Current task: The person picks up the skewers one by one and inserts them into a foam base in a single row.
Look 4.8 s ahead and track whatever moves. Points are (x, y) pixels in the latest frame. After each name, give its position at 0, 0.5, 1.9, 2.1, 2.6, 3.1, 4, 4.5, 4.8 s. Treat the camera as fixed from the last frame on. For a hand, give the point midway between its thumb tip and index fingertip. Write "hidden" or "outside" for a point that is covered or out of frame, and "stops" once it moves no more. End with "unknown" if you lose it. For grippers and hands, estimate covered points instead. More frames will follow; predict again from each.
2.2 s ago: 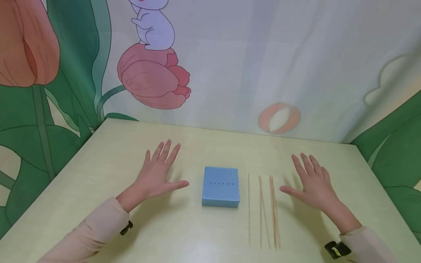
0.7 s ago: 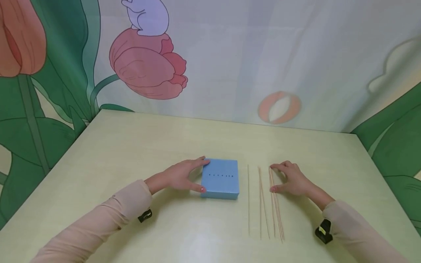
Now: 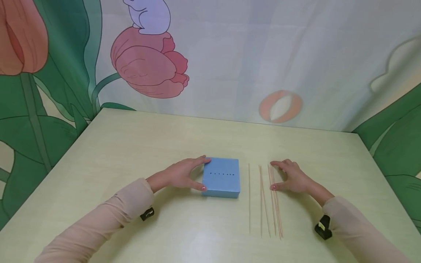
thin wooden skewer: (276, 201) (275, 199) (272, 181) (271, 176) (268, 161) (261, 142) (230, 144) (219, 147) (216, 149)
right hand: (266, 172) (267, 172) (274, 143) (273, 138) (271, 129) (261, 125) (228, 135) (217, 140) (216, 141)

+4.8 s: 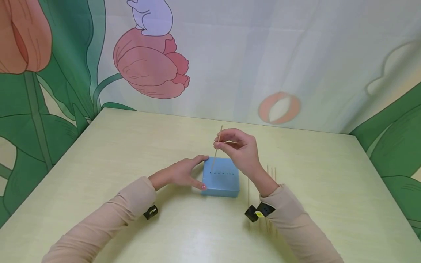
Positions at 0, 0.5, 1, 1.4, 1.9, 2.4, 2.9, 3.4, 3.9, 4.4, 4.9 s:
thin wooden skewer: (276, 177) (276, 177) (276, 177) (276, 177) (276, 177) (276, 177) (276, 177) (278, 203) (280, 202) (284, 200) (282, 191)
right hand: (216, 141) (213, 146) (230, 151) (250, 158) (267, 165) (272, 170) (270, 173) (270, 174) (276, 170) (281, 159) (283, 149)

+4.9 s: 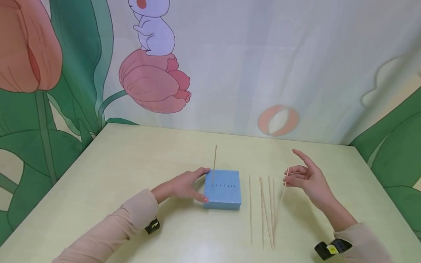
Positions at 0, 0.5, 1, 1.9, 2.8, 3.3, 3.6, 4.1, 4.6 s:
thin wooden skewer: (282, 200) (280, 184) (275, 173) (252, 157) (225, 156) (221, 158) (220, 160) (219, 164) (219, 164)
right hand: (283, 159) (277, 163) (271, 158) (248, 147) (223, 150) (219, 153) (218, 154) (216, 160) (226, 165)

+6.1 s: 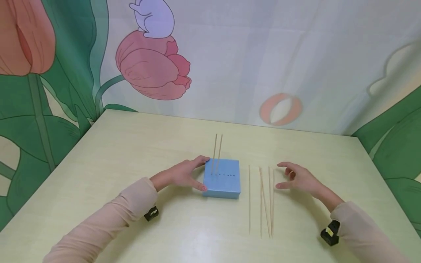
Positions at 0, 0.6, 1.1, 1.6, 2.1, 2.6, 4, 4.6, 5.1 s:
thin wooden skewer: (273, 202) (273, 202) (274, 202) (277, 197) (278, 187) (276, 188) (251, 145) (236, 144) (227, 148)
right hand: (271, 171) (269, 178) (269, 177) (274, 168) (278, 158) (282, 147) (247, 137) (232, 140) (224, 143)

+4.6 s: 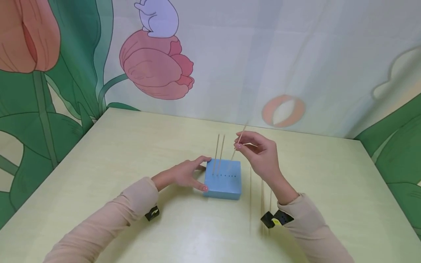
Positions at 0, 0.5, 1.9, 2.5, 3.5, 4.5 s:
thin wooden skewer: (238, 145) (229, 149) (225, 156) stops
right hand: (234, 140) (226, 144) (239, 159) (262, 164) (267, 177) (270, 172)

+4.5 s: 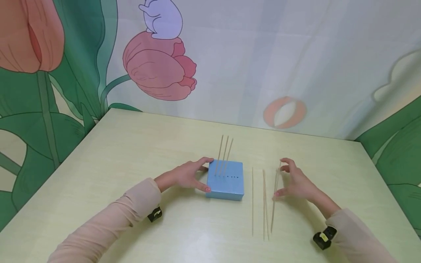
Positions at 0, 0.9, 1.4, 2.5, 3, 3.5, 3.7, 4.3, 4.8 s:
thin wooden skewer: (276, 197) (276, 163) (264, 157) (237, 151) (237, 151) (234, 157) stops
right hand: (272, 173) (271, 149) (257, 152) (233, 149) (233, 149) (230, 156) (232, 156) (255, 165) (262, 170)

